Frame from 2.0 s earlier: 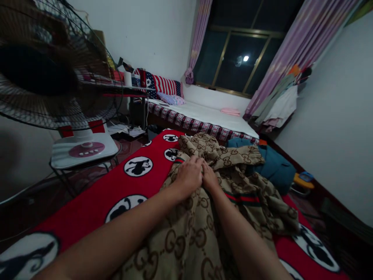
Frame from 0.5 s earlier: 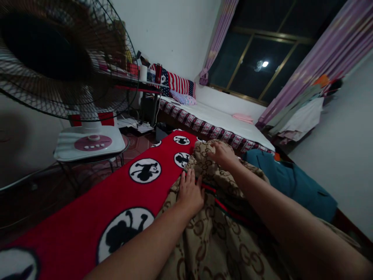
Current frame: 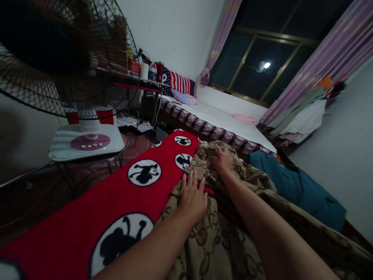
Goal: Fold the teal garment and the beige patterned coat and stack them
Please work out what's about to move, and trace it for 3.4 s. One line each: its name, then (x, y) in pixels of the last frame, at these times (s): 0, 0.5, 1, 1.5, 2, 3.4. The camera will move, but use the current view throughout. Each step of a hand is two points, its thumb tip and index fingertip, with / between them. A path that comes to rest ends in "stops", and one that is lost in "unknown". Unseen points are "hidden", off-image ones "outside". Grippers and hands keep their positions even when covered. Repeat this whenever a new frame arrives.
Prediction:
beige patterned coat: (217, 214) (217, 217) (220, 230) (223, 249) (239, 265) (230, 256)
left hand: (208, 193)/(204, 178) (207, 194)/(201, 178) (205, 193)/(203, 179) (204, 262)/(208, 225) outside (209, 216)/(219, 203)
right hand: (215, 152)/(216, 144) (206, 158)/(206, 153) (207, 182)/(208, 172) (208, 231)/(210, 206) (209, 259)/(209, 225) outside

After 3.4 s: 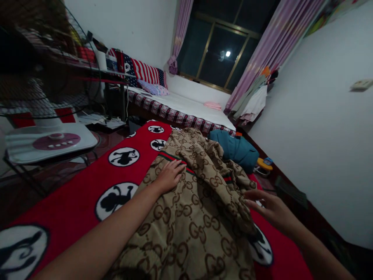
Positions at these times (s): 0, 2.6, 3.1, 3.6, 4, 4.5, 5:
beige patterned coat: (192, 191) (187, 186) (190, 182) (187, 182) (187, 181) (184, 184) (189, 193)
left hand: (180, 175)/(186, 166) (173, 145)/(176, 139) (177, 136)/(184, 130) (182, 141)/(183, 142) (178, 142)/(180, 140) (180, 140)/(181, 137) (158, 227)/(173, 197)

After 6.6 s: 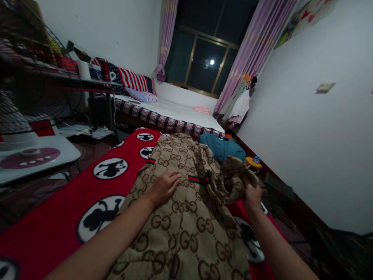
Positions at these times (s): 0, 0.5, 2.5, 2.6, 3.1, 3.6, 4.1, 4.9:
beige patterned coat: (184, 194) (180, 200) (170, 182) (168, 181) (169, 178) (170, 178) (168, 179) (161, 181)
left hand: (179, 181)/(184, 178) (182, 190)/(186, 188) (188, 177)/(187, 167) (187, 178)/(186, 168) (188, 178)/(186, 168) (189, 180)/(188, 169) (187, 178)/(185, 165) (133, 150)/(131, 141)

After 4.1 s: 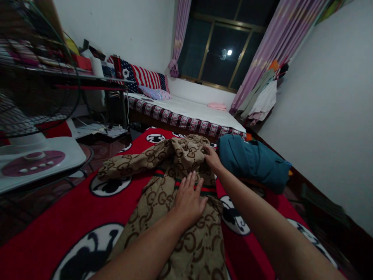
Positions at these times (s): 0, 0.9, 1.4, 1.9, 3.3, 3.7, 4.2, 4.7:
beige patterned coat: (182, 194) (172, 201) (175, 205) (183, 216) (182, 188) (185, 189) (183, 209) (178, 251)
left hand: (207, 198)/(204, 179) (137, 159)/(136, 147) (124, 152)/(131, 144) outside (208, 225)/(203, 186) (207, 221)/(198, 185) (204, 219)/(196, 187) outside
right hand: (206, 156)/(204, 147) (185, 189)/(192, 175) (188, 187)/(194, 175) (219, 181)/(210, 175) (202, 148)/(202, 146) (192, 154)/(196, 145) (197, 182)/(195, 173) outside

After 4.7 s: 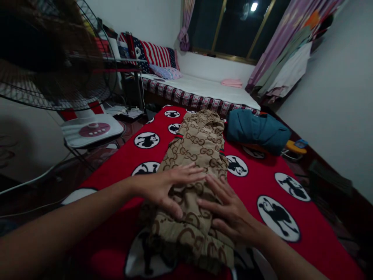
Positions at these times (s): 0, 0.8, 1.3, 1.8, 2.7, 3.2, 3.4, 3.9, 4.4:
beige patterned coat: (195, 163) (195, 158) (200, 145) (204, 133) (204, 141) (200, 147) (200, 147) stops
left hand: (181, 217)/(204, 182) (157, 188)/(177, 195) unknown
right hand: (211, 222)/(199, 202) (219, 202)/(199, 195) unknown

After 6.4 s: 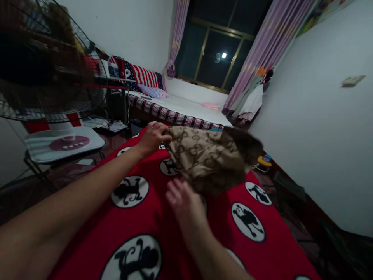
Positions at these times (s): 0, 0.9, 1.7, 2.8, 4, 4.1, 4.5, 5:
beige patterned coat: (211, 158) (198, 169) (185, 167) (183, 165) (184, 171) (184, 171) (184, 171) (197, 165)
right hand: (189, 179)/(182, 174) (189, 208)/(184, 181) (197, 182)/(191, 180) (200, 162)/(201, 149) (196, 173)/(200, 165) (197, 174)/(202, 166) (201, 173)/(202, 170) (192, 163)/(198, 163)

